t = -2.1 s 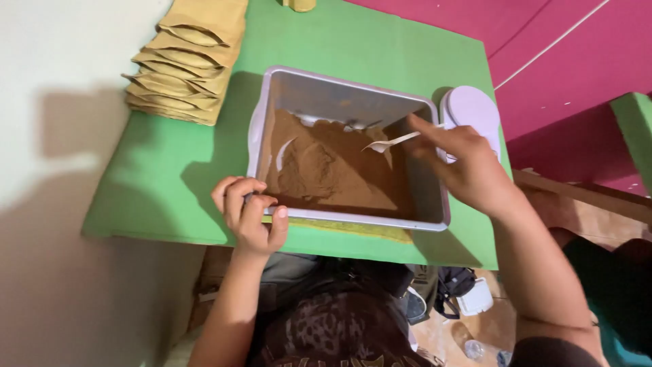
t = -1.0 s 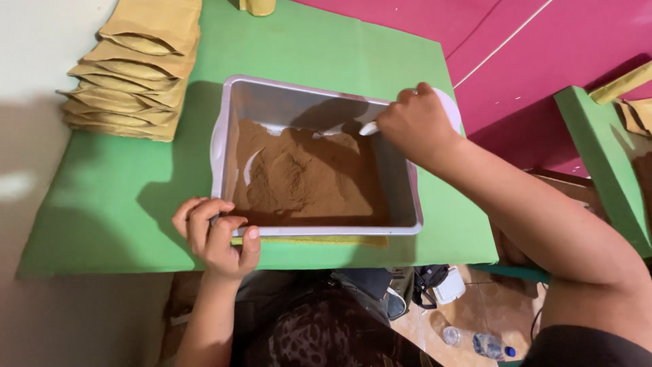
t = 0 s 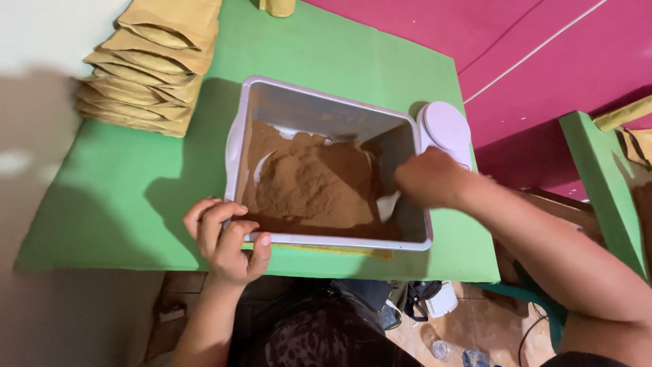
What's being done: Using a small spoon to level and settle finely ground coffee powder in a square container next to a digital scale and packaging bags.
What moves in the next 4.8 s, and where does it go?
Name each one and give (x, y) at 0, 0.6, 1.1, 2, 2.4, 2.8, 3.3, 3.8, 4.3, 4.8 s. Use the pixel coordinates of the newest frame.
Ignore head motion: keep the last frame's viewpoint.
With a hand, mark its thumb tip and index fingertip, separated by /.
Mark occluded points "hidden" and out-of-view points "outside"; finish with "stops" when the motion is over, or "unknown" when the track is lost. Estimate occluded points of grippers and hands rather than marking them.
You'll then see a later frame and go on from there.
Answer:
small white plastic spoon: (388, 203) (382, 210) (375, 222) (339, 188) (354, 218) (320, 174) (275, 134) (272, 135) (271, 136) (278, 128)
left hand: (267, 237)/(253, 232) (269, 235)/(254, 231) (270, 236)/(254, 232) (270, 239)/(255, 235) (268, 236)/(252, 234) (268, 238)/(250, 234) (268, 236)/(253, 226) (345, 305)/(373, 291) (332, 305)/(348, 280) (304, 291)/(315, 263)
right hand: (407, 190)/(415, 193) (400, 202)/(411, 199) (383, 213)/(396, 216) (353, 188)/(357, 187) (367, 211)/(366, 206) (324, 176)/(325, 164) (291, 131)/(294, 134) (299, 133)/(290, 134) (296, 136)/(293, 138) (300, 123)/(296, 127)

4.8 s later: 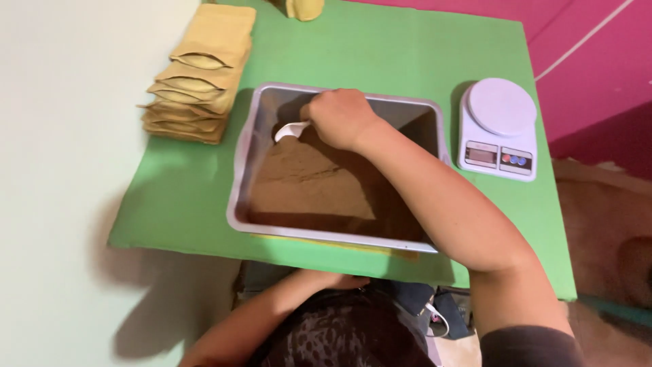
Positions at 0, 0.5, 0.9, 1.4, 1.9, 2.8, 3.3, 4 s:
small white plastic spoon: (295, 128) (299, 126) (301, 126) (295, 129) (298, 131) (296, 126) (288, 130) (270, 203)
left hand: (341, 284)/(353, 259) (261, 279)/(251, 278) (256, 302)/(234, 309) (220, 217)/(233, 220) (379, 303)/(396, 301) (380, 332)/(382, 322) (290, 245)/(288, 225) (252, 229)/(252, 202)
right hand: (315, 122)/(314, 126) (322, 120)/(321, 125) (324, 120)/(320, 122) (315, 124)/(313, 119) (321, 122)/(316, 123) (313, 119)/(317, 121) (309, 129)/(311, 131) (285, 189)/(293, 195)

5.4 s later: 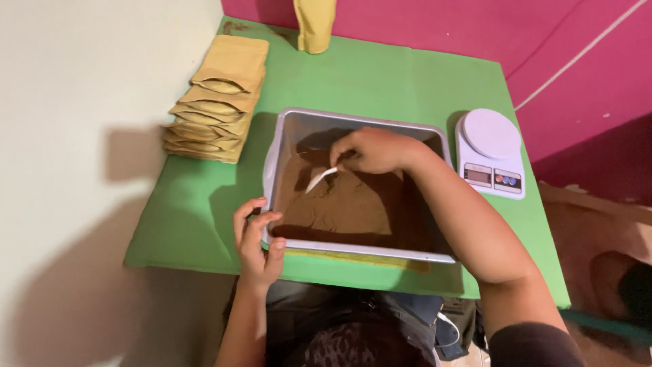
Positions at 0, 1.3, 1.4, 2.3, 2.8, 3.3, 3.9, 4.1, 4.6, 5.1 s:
small white plastic spoon: (324, 175) (339, 151) (346, 149) (345, 147) (329, 149) (329, 151) (337, 149) stops
left hand: (281, 240)/(278, 216) (279, 240)/(277, 215) (277, 241)/(277, 216) (347, 171)/(337, 172) (347, 189)/(341, 189) (337, 181)/(330, 185) (351, 177)/(344, 176) (352, 177)/(338, 179) (351, 180)/(343, 180) (347, 177)/(333, 183)
right hand: (337, 168)/(329, 166) (363, 145)/(354, 146) (371, 141)/(362, 145) (345, 145)/(338, 138) (340, 144)/(335, 137) (341, 146)/(335, 138) (338, 144)/(331, 136) (342, 147)/(335, 137) (340, 145)/(334, 136) (345, 148)/(338, 140)

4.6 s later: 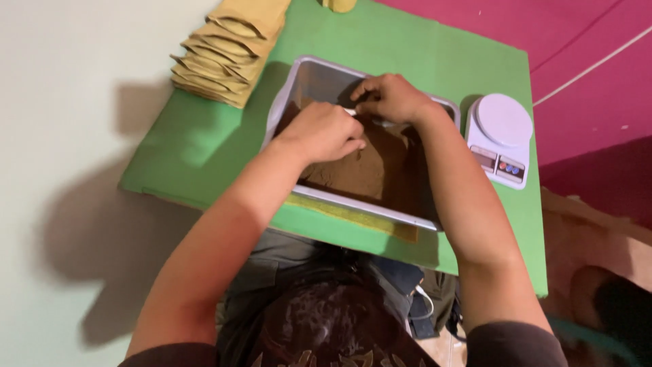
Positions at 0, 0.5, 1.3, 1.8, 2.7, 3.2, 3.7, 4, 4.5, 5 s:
small white plastic spoon: (350, 112) (350, 113) (349, 112) (331, 130) (471, 206) (263, 162) (333, 117) (329, 109) (349, 155) (347, 160)
left hand: (360, 143)/(353, 142) (357, 141)/(342, 144) (366, 132)/(350, 137) (299, 185)/(291, 189) (404, 212)/(409, 209) unknown
right hand: (355, 109)/(350, 99) (359, 112)/(354, 103) (357, 109)/(351, 101) (342, 123)/(342, 120) (461, 185)/(447, 194) (270, 178)/(261, 154) (349, 123)/(349, 118) (350, 118)/(346, 112) (352, 147)/(354, 143) (369, 159)/(379, 153)

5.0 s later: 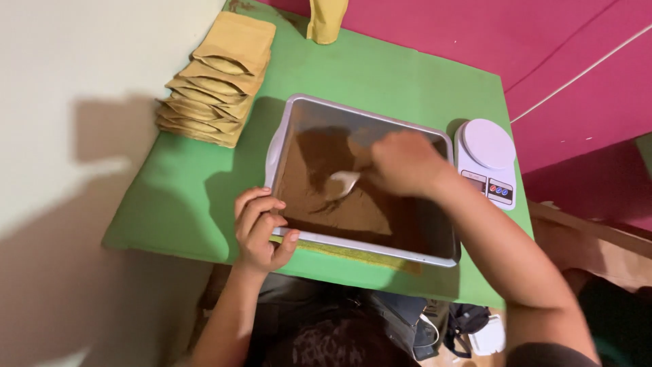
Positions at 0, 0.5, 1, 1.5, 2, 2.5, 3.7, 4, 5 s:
small white plastic spoon: (346, 181) (354, 206) (373, 166) (406, 164) (317, 155) (411, 155) (347, 143) (307, 129) (290, 196)
right hand: (368, 179)/(376, 173) (360, 195)/(354, 195) (387, 172)/(379, 163) (419, 147)/(419, 147) (330, 151)/(327, 151) (433, 150)/(436, 159) (370, 138)/(380, 139) (320, 130)/(324, 131) (309, 184)/(305, 188)

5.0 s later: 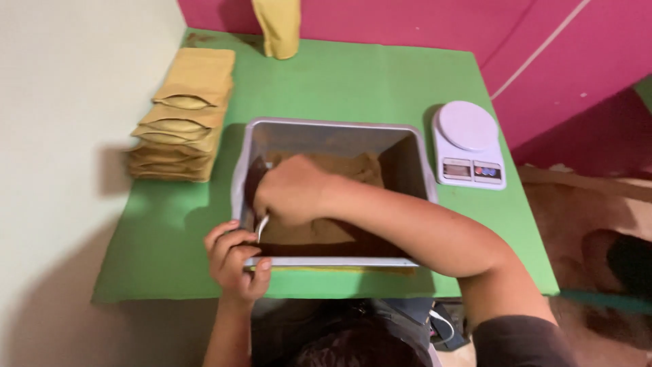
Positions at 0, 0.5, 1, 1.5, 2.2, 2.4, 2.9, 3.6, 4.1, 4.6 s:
small white plastic spoon: (263, 224) (280, 167) (291, 206) (314, 152) (277, 148) (274, 160) (272, 189) (295, 158) stops
right hand: (279, 209)/(277, 212) (295, 166)/(295, 165) (303, 185)/(291, 198) (331, 141)/(330, 145) (299, 143)/(298, 145) (289, 149)/(291, 155) (287, 180)/(293, 176) (313, 155)/(316, 152) (283, 207)/(281, 208) (307, 151)/(308, 149)

